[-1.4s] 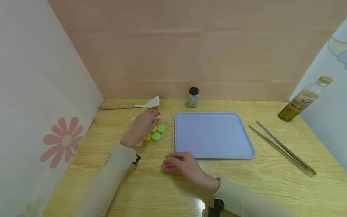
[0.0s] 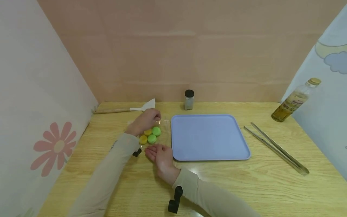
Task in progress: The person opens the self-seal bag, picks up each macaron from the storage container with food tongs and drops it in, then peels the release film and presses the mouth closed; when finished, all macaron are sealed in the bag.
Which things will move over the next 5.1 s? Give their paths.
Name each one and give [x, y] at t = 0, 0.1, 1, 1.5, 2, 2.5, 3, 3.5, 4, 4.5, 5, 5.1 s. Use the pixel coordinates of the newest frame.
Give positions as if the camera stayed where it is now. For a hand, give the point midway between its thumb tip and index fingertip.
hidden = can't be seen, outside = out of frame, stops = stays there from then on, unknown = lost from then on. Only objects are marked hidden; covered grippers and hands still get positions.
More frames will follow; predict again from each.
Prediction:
clear self-seal bag of macarons: [150, 134] [150, 134] [163, 133] [189, 153] [204, 165] [207, 163] [206, 163] [204, 168] stops
thin release film strip: hidden hidden hidden [195, 132] [203, 140] [206, 136] [206, 137] [229, 141] stops
left hand: [162, 119] [160, 118] [146, 113] [161, 139] [183, 153] [192, 151] [193, 152] stops
right hand: [156, 146] [156, 146] [180, 133] [206, 147] [224, 154] [228, 152] [237, 136] [193, 142] [189, 142] stops

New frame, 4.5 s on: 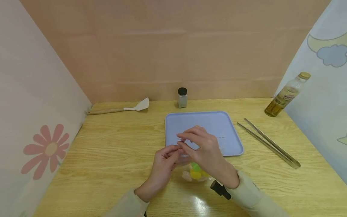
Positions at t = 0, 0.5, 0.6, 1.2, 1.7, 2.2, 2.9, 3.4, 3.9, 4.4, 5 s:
clear self-seal bag of macarons: [194, 166] [194, 166] [194, 167] [193, 166] [192, 167] [194, 166] [199, 164] stops
thin release film strip: [219, 137] [219, 138] [219, 138] hidden hidden [198, 138] [206, 138] [213, 136] [222, 132] [234, 123] [261, 123]
right hand: [180, 142] [181, 142] [181, 142] [182, 142] [184, 141] [188, 137] [207, 124] [219, 117] [232, 107] [251, 96] [274, 92]

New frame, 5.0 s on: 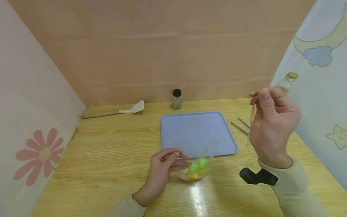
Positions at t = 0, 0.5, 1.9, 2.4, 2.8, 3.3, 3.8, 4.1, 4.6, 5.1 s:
thin release film strip: [251, 121] [240, 131] [244, 146] [245, 146] [245, 147] hidden hidden hidden [251, 150] hidden
left hand: [183, 154] [183, 154] [183, 153] [183, 153] [183, 153] [182, 153] [182, 153] [181, 152] [176, 148] [175, 147]
right hand: [262, 91] [243, 107] [247, 131] [247, 135] [245, 137] [251, 131] [220, 144] [209, 146] stops

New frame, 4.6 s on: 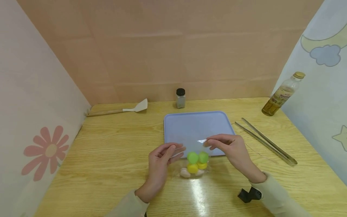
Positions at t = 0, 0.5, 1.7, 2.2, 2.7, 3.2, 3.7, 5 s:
right hand: [212, 142] [214, 143] [217, 146] [219, 147] [221, 148] [222, 152] [222, 155] [223, 156]

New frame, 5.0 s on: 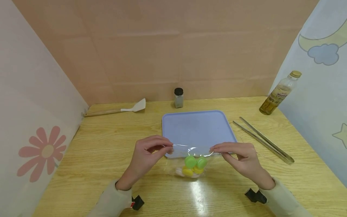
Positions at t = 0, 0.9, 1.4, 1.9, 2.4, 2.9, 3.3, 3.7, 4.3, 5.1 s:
left hand: [173, 150] [173, 149] [172, 146] [173, 146] [174, 146] [189, 150] [190, 152] [191, 152] [191, 155] [182, 156]
right hand: [222, 154] [218, 153] [219, 149] [216, 146] [206, 151] [205, 152] [203, 153] [198, 152] [210, 158] [221, 159]

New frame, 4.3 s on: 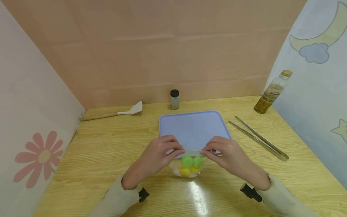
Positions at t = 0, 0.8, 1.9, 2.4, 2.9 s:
clear self-seal bag of macarons: [188, 163] [191, 164] [176, 161] [149, 161] [141, 150]
left hand: [187, 155] [178, 156] [148, 155] [121, 151] [119, 131]
right hand: [205, 156] [217, 157] [195, 153] [167, 150] [154, 130]

